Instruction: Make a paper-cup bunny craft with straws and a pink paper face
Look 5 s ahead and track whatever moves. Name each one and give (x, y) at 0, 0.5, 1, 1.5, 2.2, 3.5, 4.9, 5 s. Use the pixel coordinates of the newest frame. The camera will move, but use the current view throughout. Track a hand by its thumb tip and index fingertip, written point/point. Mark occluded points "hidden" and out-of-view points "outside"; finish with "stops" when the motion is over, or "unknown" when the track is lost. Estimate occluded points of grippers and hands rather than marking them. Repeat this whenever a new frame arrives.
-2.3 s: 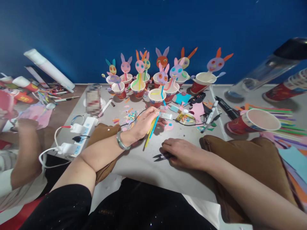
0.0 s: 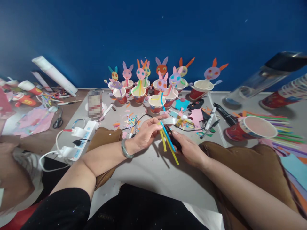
bundle of yellow and blue straws: (167, 141) (175, 144) (175, 143) (174, 145) (172, 149) (171, 149) (166, 145) (167, 145)
roll of clear tape: (169, 121) (173, 123) (172, 123) (173, 126) (173, 130) (173, 130) (186, 153) (186, 153)
black thread snips: (172, 137) (173, 136) (173, 137) (175, 135) (159, 159) stops
right hand: (171, 129)/(171, 142) (173, 129)/(172, 142) (171, 131)/(170, 138) (173, 128)/(173, 140) (174, 133)/(173, 127) (173, 134)/(176, 134) (175, 135)/(181, 141) (169, 137)/(177, 143)

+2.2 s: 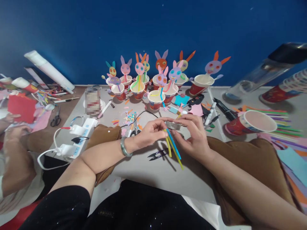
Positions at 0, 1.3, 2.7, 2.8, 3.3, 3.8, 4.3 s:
bundle of yellow and blue straws: (172, 144) (172, 145) (167, 141) (167, 141) (165, 144) (165, 143) (173, 129)
roll of clear tape: (174, 126) (173, 126) (186, 149) stops
left hand: (169, 134)/(164, 134) (169, 142)/(168, 139) (172, 129)/(166, 127) (173, 130)/(166, 128) (173, 126)/(166, 130) (178, 129)/(170, 130) (175, 121)/(172, 125)
right hand: (174, 129)/(174, 123) (173, 130)/(176, 130) (175, 131)/(181, 137) (170, 133)/(177, 139) (165, 139)/(176, 143) (168, 138)/(178, 143) (171, 131)/(178, 134)

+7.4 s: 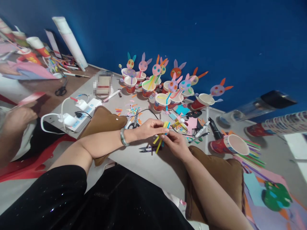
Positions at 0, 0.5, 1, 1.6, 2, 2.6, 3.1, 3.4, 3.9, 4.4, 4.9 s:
bundle of yellow and blue straws: (162, 135) (161, 134) (163, 129) (161, 125) (162, 127) (158, 119) (156, 119) (155, 119) (156, 119) (151, 121) (144, 123)
red paper cup: (228, 146) (228, 146) (228, 146) (228, 146) (228, 146) (223, 146) (207, 130) (191, 125) (196, 129) (200, 137) (170, 145)
pink paper scrap: hidden hidden hidden hidden hidden hidden hidden hidden (178, 124) (197, 135) (162, 151)
left hand: (171, 130)/(164, 133) (171, 129)/(159, 132) (171, 129)/(160, 132) (171, 127)/(161, 128) (170, 130)/(161, 130) (166, 116)/(158, 120) (165, 115)/(159, 119) (165, 116)/(158, 120) (152, 123)/(158, 117) (148, 124)/(156, 116) (170, 136)/(172, 137)
right hand: (160, 135)/(162, 140) (160, 135)/(163, 142) (159, 133)/(164, 142) (164, 134)/(162, 136) (163, 133)/(165, 138) (219, 133)/(229, 138) (206, 142)/(200, 140) (192, 139)/(186, 135) (197, 139)/(199, 137) (212, 137)/(210, 135) (184, 141)/(182, 142)

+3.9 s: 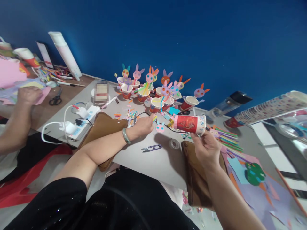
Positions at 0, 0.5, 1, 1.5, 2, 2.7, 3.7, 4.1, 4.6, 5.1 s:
bundle of yellow and blue straws: (155, 120) (151, 123) (147, 126) stops
red paper cup: (189, 124) (193, 131) (171, 140) (165, 143) (165, 140) (163, 129) (158, 117) (157, 115) (148, 107) (152, 152)
pink paper scrap: (174, 122) (190, 130) (164, 148) (164, 154) (165, 149) (197, 211) hidden hidden hidden hidden
left hand: (151, 125)/(155, 119) (147, 125)/(153, 118) (170, 133)/(171, 134) (171, 137)/(164, 140) (171, 134)/(164, 137) (164, 116)/(162, 122) (153, 110)/(152, 111) (150, 107)/(152, 108) (142, 101)/(146, 104) (167, 147)/(158, 145)
right hand: (191, 133)/(193, 131) (202, 130)/(200, 129) (182, 135)/(180, 137) (172, 137)/(172, 134) (169, 150)/(167, 151) (192, 206)/(198, 210) (188, 135)/(192, 132) (191, 135)/(193, 132) (182, 135)/(184, 136) unknown

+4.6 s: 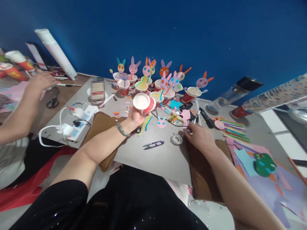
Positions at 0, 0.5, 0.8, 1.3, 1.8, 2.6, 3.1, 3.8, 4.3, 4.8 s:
red paper cup: (145, 103) (152, 151) (146, 157) (139, 125) (134, 102) (131, 99) (106, 108) (111, 132) (126, 130) (142, 127)
brown cushion: (211, 167) (211, 167) (211, 167) (211, 167) (214, 169) (216, 172) (217, 170) (215, 167) stops
left hand: (140, 97)/(144, 99) (167, 144)/(159, 142) (162, 154)/(154, 151) unknown

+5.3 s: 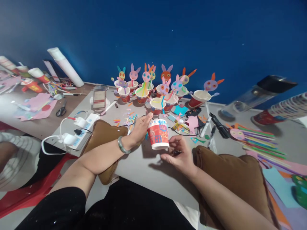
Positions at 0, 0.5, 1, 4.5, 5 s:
black thread snips: (174, 152) (187, 142) (176, 147) hidden hidden
left hand: (153, 112)/(149, 124) (161, 124)/(159, 119) (164, 145)/(166, 132) (162, 138)/(160, 123) (162, 139)/(161, 124)
right hand: (161, 152)/(170, 142) (174, 135)/(176, 137) (167, 142)/(168, 138) unknown

